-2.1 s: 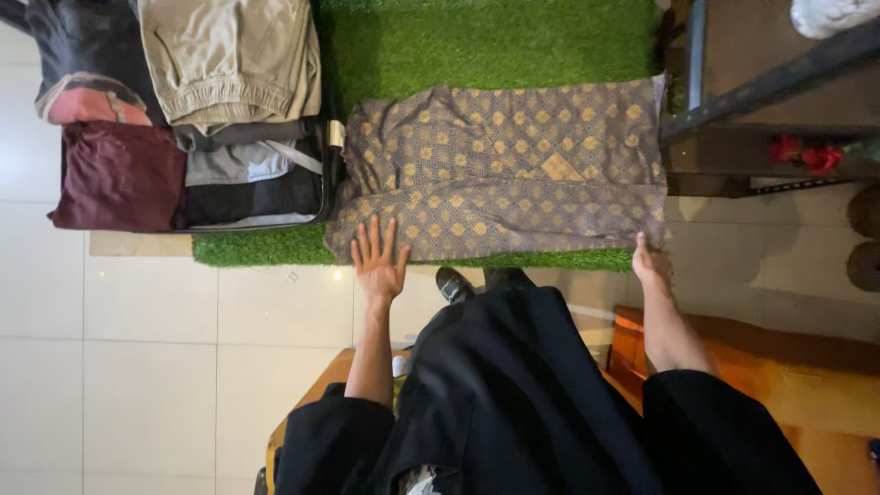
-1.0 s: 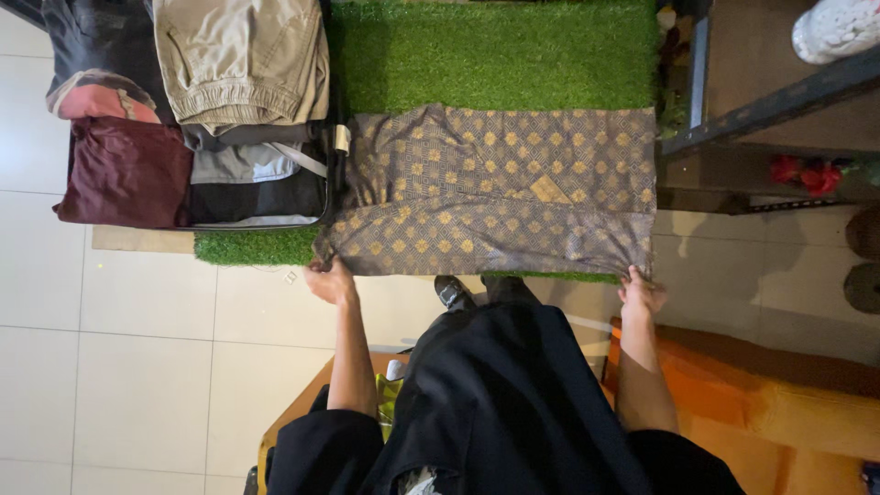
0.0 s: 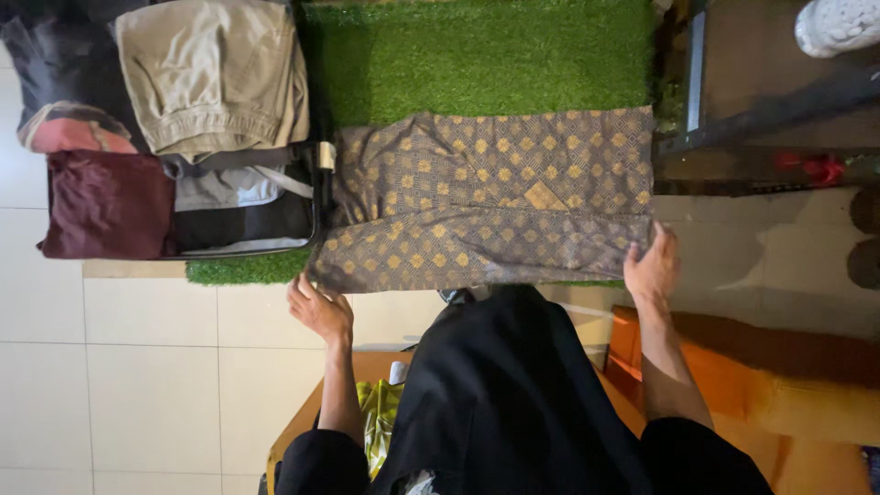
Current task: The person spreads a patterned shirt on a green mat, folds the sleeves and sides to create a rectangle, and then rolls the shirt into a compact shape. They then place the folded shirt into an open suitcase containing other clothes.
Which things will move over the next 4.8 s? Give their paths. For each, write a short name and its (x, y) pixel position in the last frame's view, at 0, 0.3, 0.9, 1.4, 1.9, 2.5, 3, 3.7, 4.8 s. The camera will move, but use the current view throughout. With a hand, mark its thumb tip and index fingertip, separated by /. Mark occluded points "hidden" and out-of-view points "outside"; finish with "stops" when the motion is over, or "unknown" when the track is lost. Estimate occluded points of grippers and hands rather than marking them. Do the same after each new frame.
brown and gold patterned shirt: (487, 201) (490, 194) (488, 183) (495, 186) (498, 226) (491, 231) (474, 236) (466, 226) (472, 231)
left hand: (320, 281)/(305, 269) (379, 195)/(366, 168) (369, 143)/(375, 108) (375, 157)/(373, 133) (374, 206)/(370, 182) (373, 236)/(353, 220) (331, 218)/(325, 229) (318, 231)/(310, 235) (397, 233)/(365, 211)
right hand: (632, 243)/(662, 221) (597, 176)/(620, 135) (593, 150)/(608, 95) (635, 117)/(639, 114) (655, 209)/(654, 201) (642, 238)/(653, 204) (408, 249)/(409, 214) (399, 233)/(393, 209) (470, 231)/(475, 197)

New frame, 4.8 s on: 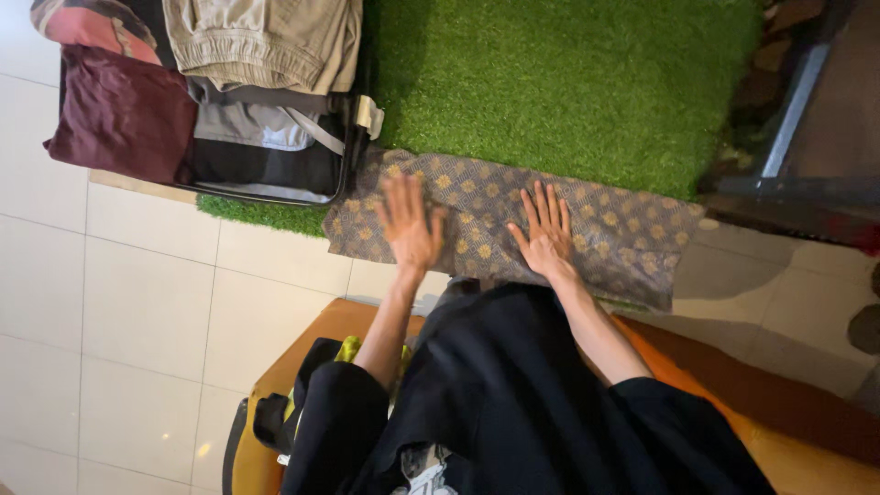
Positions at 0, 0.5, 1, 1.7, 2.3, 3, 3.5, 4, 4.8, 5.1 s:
brown and gold patterned shirt: (514, 224) (518, 238) (530, 240) (538, 240) (533, 241) (525, 235) (528, 240) (541, 232) (538, 234) (529, 245)
left hand: (437, 207)/(410, 176) (483, 259)/(472, 220) (523, 296)/(524, 278) (527, 292)/(537, 268) (528, 290)/(540, 276) (524, 293)/(535, 280) (553, 281)/(562, 261) (631, 276)/(653, 245) (636, 276)/(651, 243) (622, 279)/(632, 243)
right hand: (510, 223)/(526, 188) (519, 276)/(535, 236) (548, 286)/(555, 278) (547, 306)/(557, 288) (547, 299)/(553, 284) (656, 312)/(671, 316) (659, 307)/(690, 304) (634, 274)/(677, 254) (675, 287)/(686, 288) (671, 295)/(676, 296)

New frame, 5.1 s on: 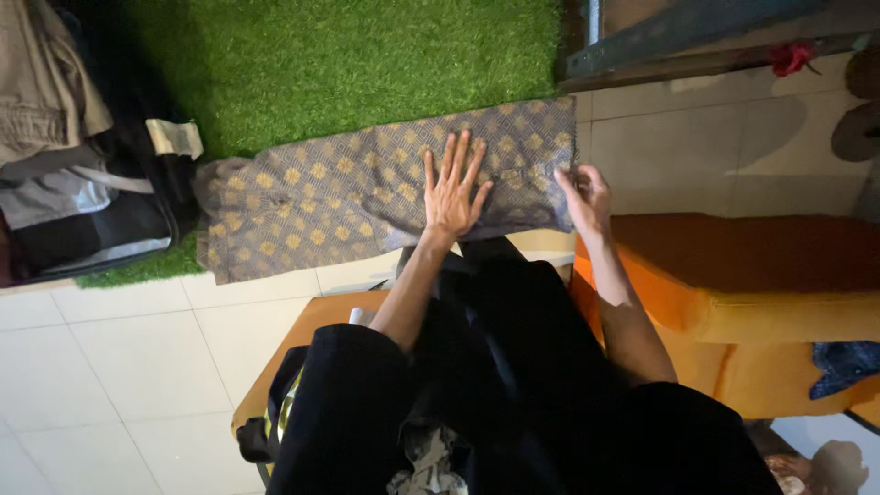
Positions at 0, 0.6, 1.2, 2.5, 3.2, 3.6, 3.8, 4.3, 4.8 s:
left hand: (490, 182)/(482, 140) (462, 208)/(447, 169) (450, 243)/(452, 228) (445, 246)/(444, 236) (424, 243)/(422, 237) (420, 232)/(425, 227) (421, 225)/(428, 214) (410, 259)/(414, 235) (426, 250)/(418, 236)
right hand: (560, 173)/(569, 171) (547, 161)/(569, 152) (569, 217)/(578, 207) (563, 222)/(576, 218) (570, 199)/(581, 208) (574, 193)/(584, 202) (571, 194)/(583, 205) (579, 194)/(587, 205) (579, 193)/(588, 193)

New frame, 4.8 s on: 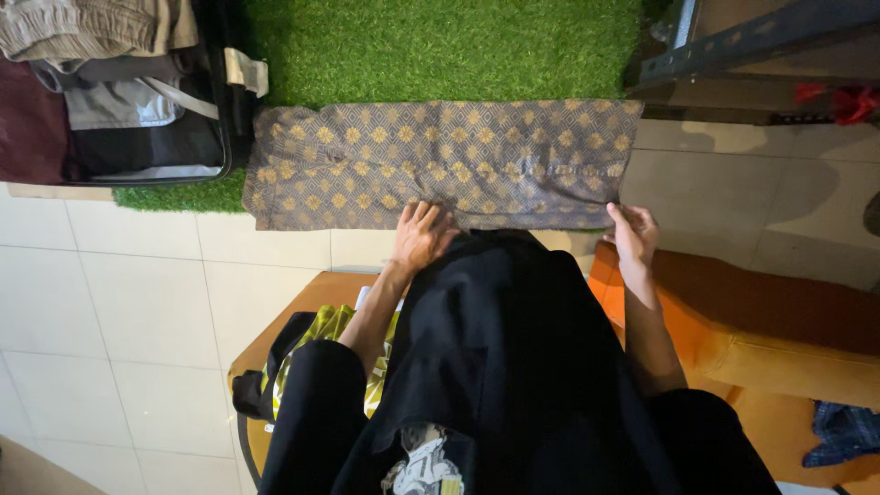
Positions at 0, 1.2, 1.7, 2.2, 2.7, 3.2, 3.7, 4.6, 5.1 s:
brown and gold patterned shirt: (440, 165) (450, 166) (482, 170) (480, 170) (416, 174) (402, 168) (397, 173) (421, 161) (416, 163)
left hand: (454, 231)/(449, 217) (483, 177)/(477, 138) (497, 176)/(488, 135) (498, 175)/(489, 133) (499, 177)/(489, 135) (456, 151)/(478, 143) (409, 148)/(420, 145) (414, 98)/(441, 109) (407, 106)/(428, 116)
right hand: (611, 208)/(620, 210) (627, 157)/(626, 163) (668, 168)/(666, 163) (658, 174)/(650, 160) (508, 147)/(508, 118) (417, 157)/(419, 128) (462, 220)/(492, 166) (522, 210)/(529, 196) (494, 227)/(513, 196)

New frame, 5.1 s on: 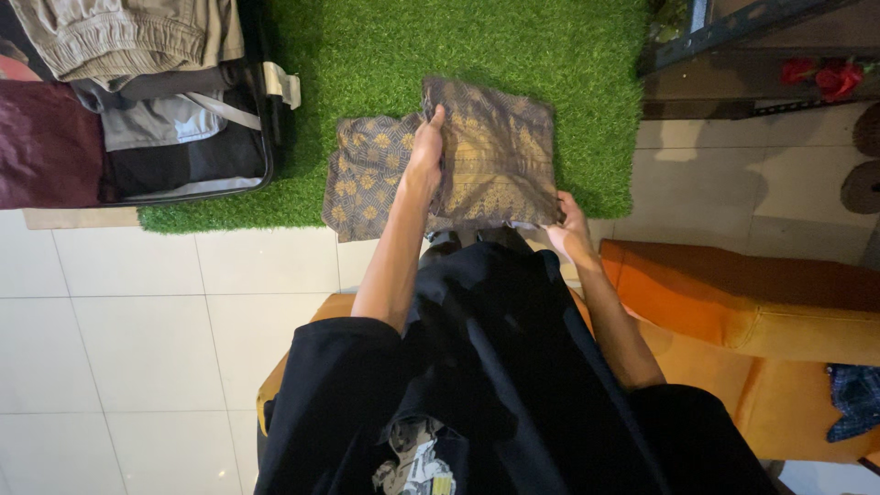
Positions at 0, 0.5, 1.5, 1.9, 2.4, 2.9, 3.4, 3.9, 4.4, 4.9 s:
brown and gold patterned shirt: (448, 162) (446, 171) (439, 167) (430, 156) (423, 162) (432, 170) (434, 173) (468, 172) (506, 173) (503, 169)
left hand: (440, 107)/(457, 116) (424, 130)/(429, 141) (473, 169)/(460, 129) (467, 157)/(456, 118) (457, 166)/(443, 127) (370, 249)/(335, 244) (380, 217)/(368, 217) (479, 248)/(471, 224) (536, 237)/(540, 209) (483, 173)/(506, 131)
right hand: (529, 220)/(542, 190) (522, 228)/(549, 192) (486, 172)/(509, 128) (478, 156)/(501, 110) (476, 159)/(485, 117) (402, 148)/(391, 112) (390, 141)/(369, 126) (456, 124)/(448, 110) (532, 131)/(524, 126) (560, 152)/(563, 153)

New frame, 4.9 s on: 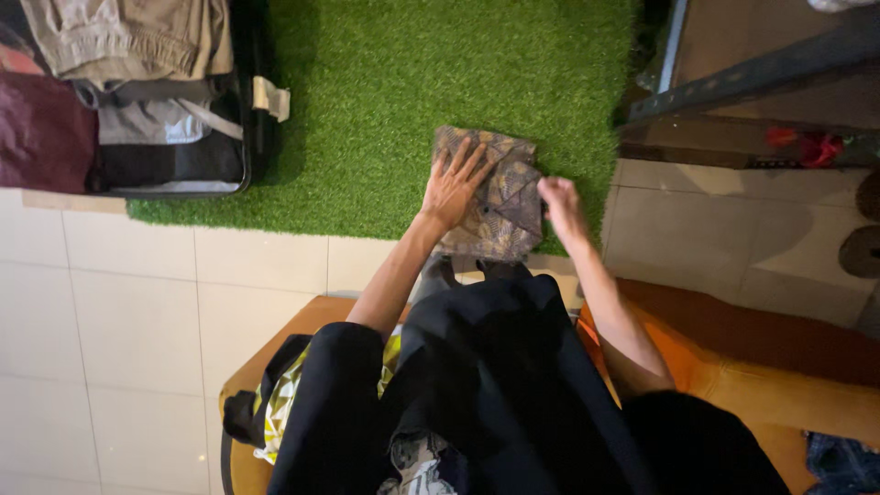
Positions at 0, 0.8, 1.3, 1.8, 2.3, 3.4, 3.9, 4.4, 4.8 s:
brown and gold patterned shirt: (487, 194) (474, 204) (471, 153) (468, 134) (478, 139) (481, 134) (482, 118) stops
left hand: (466, 196)/(491, 158) (447, 185)/(450, 138) (421, 165)/(411, 166) (428, 166)/(411, 159) (435, 162)/(420, 150) (424, 132)/(423, 115) (419, 100)/(421, 89) (443, 124)/(411, 94) (460, 139)/(441, 94)
right hand: (543, 183)/(549, 184) (488, 242)/(508, 234) (511, 139)/(534, 122) (514, 159)/(523, 164) (523, 170)/(534, 174) (532, 121)/(534, 113) (533, 98)/(542, 92) (503, 133)/(548, 98) (487, 139)/(525, 99)

